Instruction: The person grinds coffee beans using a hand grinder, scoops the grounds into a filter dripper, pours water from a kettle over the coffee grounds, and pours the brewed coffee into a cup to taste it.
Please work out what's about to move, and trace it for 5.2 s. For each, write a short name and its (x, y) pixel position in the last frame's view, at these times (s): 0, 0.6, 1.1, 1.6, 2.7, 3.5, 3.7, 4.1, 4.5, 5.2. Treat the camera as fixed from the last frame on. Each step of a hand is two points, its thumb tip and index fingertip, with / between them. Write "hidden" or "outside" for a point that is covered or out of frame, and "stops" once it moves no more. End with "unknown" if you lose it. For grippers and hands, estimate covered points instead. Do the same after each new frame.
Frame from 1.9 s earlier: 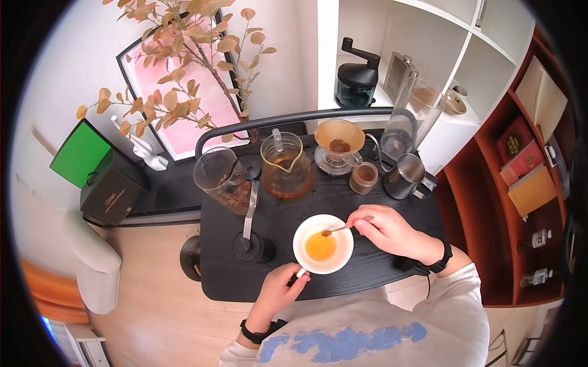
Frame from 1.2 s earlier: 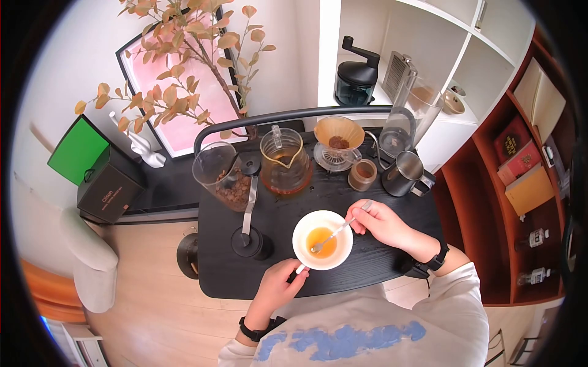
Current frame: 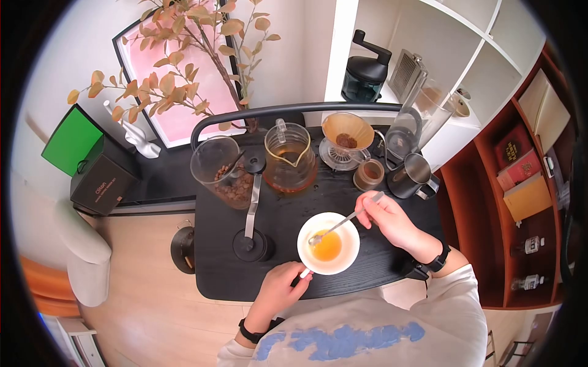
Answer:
white cup: (328, 243) (328, 243) (328, 243) (326, 246) (281, 290) (150, 285) (154, 277) (162, 264) (162, 259) (146, 256)
long metal spoon: (346, 218) (351, 218) (361, 217) (371, 235) (385, 223) (382, 206) (382, 202) (398, 204) (411, 206) (406, 208)
left hand: (308, 275)/(308, 271) (310, 276)/(308, 271) (309, 278)/(308, 272) (304, 272)/(300, 263) (246, 296)/(260, 296) (143, 296)/(149, 304) (145, 283)/(151, 289) (153, 262)/(160, 265) (157, 255)/(160, 258) (153, 252)/(157, 257)
right hand: (365, 200)/(358, 212) (365, 205)/(360, 217) (377, 210)/(369, 218) (393, 231)/(381, 238) (421, 211)/(406, 219) (419, 191)/(407, 199) (419, 189)/(407, 196) (432, 193)/(420, 198) (442, 196)/(432, 202) (441, 197)/(429, 204)

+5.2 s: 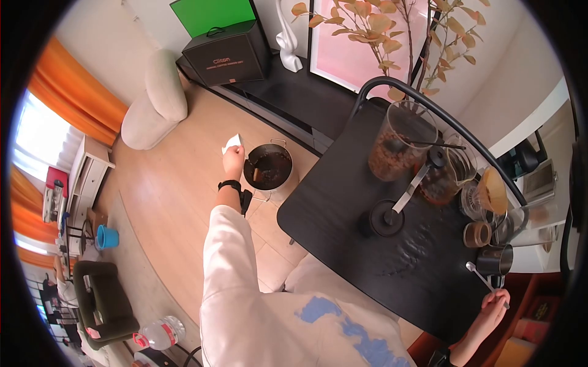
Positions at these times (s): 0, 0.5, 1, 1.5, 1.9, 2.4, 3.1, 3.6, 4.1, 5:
white cup: (232, 144) (234, 161) (307, 237) (406, 279) (431, 261) (433, 255) stops
long metal spoon: (487, 284) (482, 284) (476, 287) (468, 304) (450, 286) (443, 272) stops
left hand: (242, 145)/(240, 152) (218, 163)/(220, 171) (250, 214)/(253, 229) (369, 256)/(368, 270) (395, 256)/(391, 268) (359, 280)/(370, 267) (255, 298)/(255, 297) (260, 296)/(260, 294) (262, 284)/(263, 282) (266, 283)/(266, 281)
right hand: (506, 296)/(496, 294) (500, 294)/(492, 290) (495, 296)/(485, 294) (486, 315)/(477, 311) (462, 296)/(459, 293) (455, 296)/(466, 281) (484, 308)/(484, 300) (484, 307)/(484, 300) (490, 294)/(498, 287) (484, 296)/(489, 293)

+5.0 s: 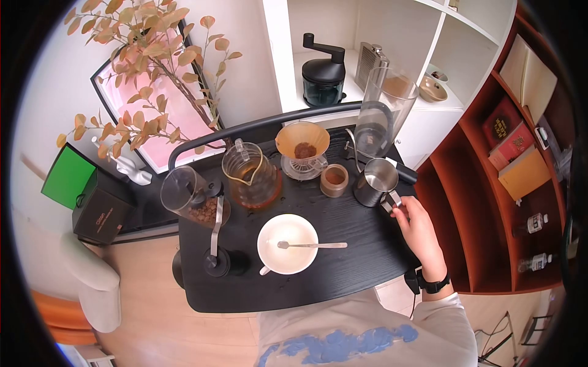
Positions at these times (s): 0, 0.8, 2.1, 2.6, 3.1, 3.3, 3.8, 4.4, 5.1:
white cup: (288, 244) (288, 244) (289, 237) (301, 204) stops
long metal spoon: (312, 245) (312, 245) (310, 239) (319, 206) stops
steel pitcher: (376, 183) (371, 184) (361, 187) stops
black hand grinder body: (225, 263) (225, 263) (239, 271) (243, 275) (255, 287) (266, 293) (274, 298) (276, 314) (270, 292)
grinder lid with crank handle: (215, 240) (215, 240) (235, 244) (242, 247) (301, 262) (313, 257) (308, 253) (312, 263) (294, 280)
left hand: (258, 347)/(258, 344) (233, 328)/(236, 327) (256, 272)/(241, 257) (265, 280)/(241, 258) (286, 294)/(259, 268) (292, 299)/(267, 270) (292, 311)/(287, 278) (289, 329)/(292, 299) (293, 304)/(281, 276)
right hand: (396, 211)/(399, 204) (400, 208)/(399, 197) (295, 300)/(275, 262) (283, 295)/(264, 277) (257, 303)/(257, 278) (264, 304)/(272, 284) (276, 309)/(284, 291) (282, 321)/(288, 303) (291, 295)/(296, 274)

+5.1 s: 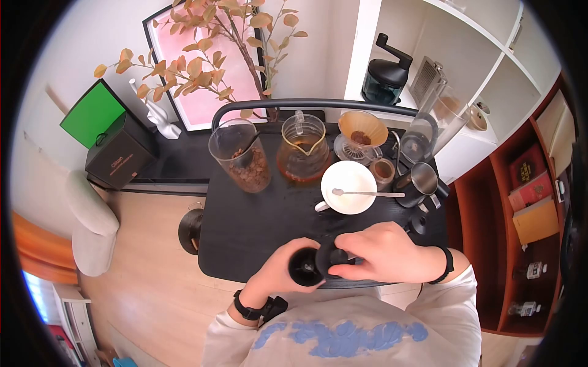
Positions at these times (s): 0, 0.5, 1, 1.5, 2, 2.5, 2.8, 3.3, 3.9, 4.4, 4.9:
black hand grinder body: (306, 266) (285, 253) (288, 251) (290, 249) (290, 248) (291, 248) (290, 249) (288, 249) (287, 251) (287, 250) hidden
grinder lid with crank handle: (345, 254) (357, 238) (356, 245) (356, 245) (356, 245) (356, 245) (356, 245) (356, 245) (356, 246) (341, 249) (291, 247)
black scoop: (247, 148) (247, 148) (247, 148) (236, 142) (256, 126) (320, 205) (313, 233) (257, 138) (243, 150) stops
left hand: (321, 283)/(319, 252) (307, 263)/(287, 235) stops
right hand: (335, 271)/(346, 249) (360, 248)/(358, 236) (337, 225)/(327, 199) (234, 137)/(239, 132) (267, 112)/(266, 112) (373, 193)/(365, 191) (359, 281)/(359, 270) (272, 136)/(266, 128) (363, 257)/(359, 246) (345, 264)/(330, 242) (299, 269)/(281, 239)

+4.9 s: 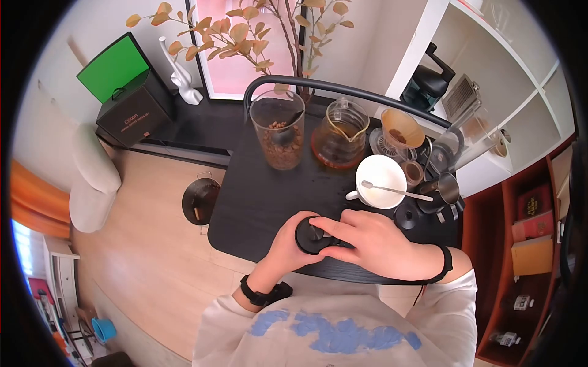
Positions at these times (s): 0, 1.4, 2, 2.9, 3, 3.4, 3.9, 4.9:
black hand grinder body: hidden (308, 242) hidden hidden hidden hidden (298, 231) (310, 246)
grinder lid with crank handle: (329, 232) (384, 224) (373, 229) (374, 237) (371, 237) (372, 235) (327, 241) (323, 229)
right hand: (328, 256)/(317, 222) (309, 248)/(313, 225) (297, 242)/(295, 225) (301, 237)/(297, 215) (300, 238)/(295, 216) (296, 245)/(295, 216) (365, 277)/(379, 260) (242, 235)/(241, 226)

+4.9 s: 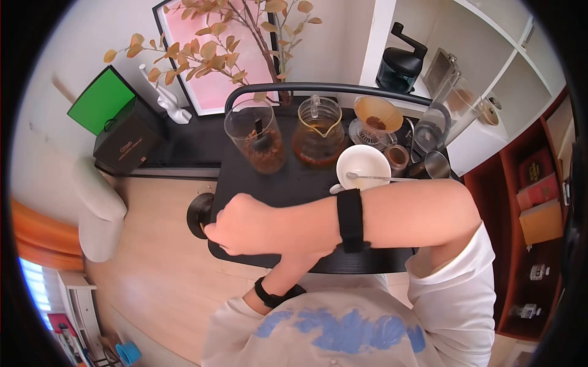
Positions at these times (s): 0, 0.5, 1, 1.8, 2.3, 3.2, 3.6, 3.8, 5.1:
black hand grinder body: (300, 244) (306, 251) (270, 235) (290, 218) (305, 217) (312, 254) (305, 259) (314, 263) (266, 216)
grinder lid with crank handle: (307, 226) (305, 221) (294, 220) (285, 236) (297, 221) (296, 226) (301, 229) (312, 233) (290, 207)
left hand: (327, 244)/(317, 220) (323, 259)/(307, 226) (296, 241)/(271, 216) (311, 218)/(281, 202) (315, 232)/(296, 213) (328, 265)/(316, 234) (319, 276)/(314, 243) (320, 279)/(324, 248) (282, 229)/(273, 199)
right hand: (234, 241)/(232, 233) (292, 170)/(296, 163) (331, 197)/(336, 188) (272, 299)/(270, 295) (240, 262)/(230, 255) (261, 180)/(269, 175) (283, 173)/(288, 168) (300, 179)/(305, 173) (336, 195)/(343, 190)

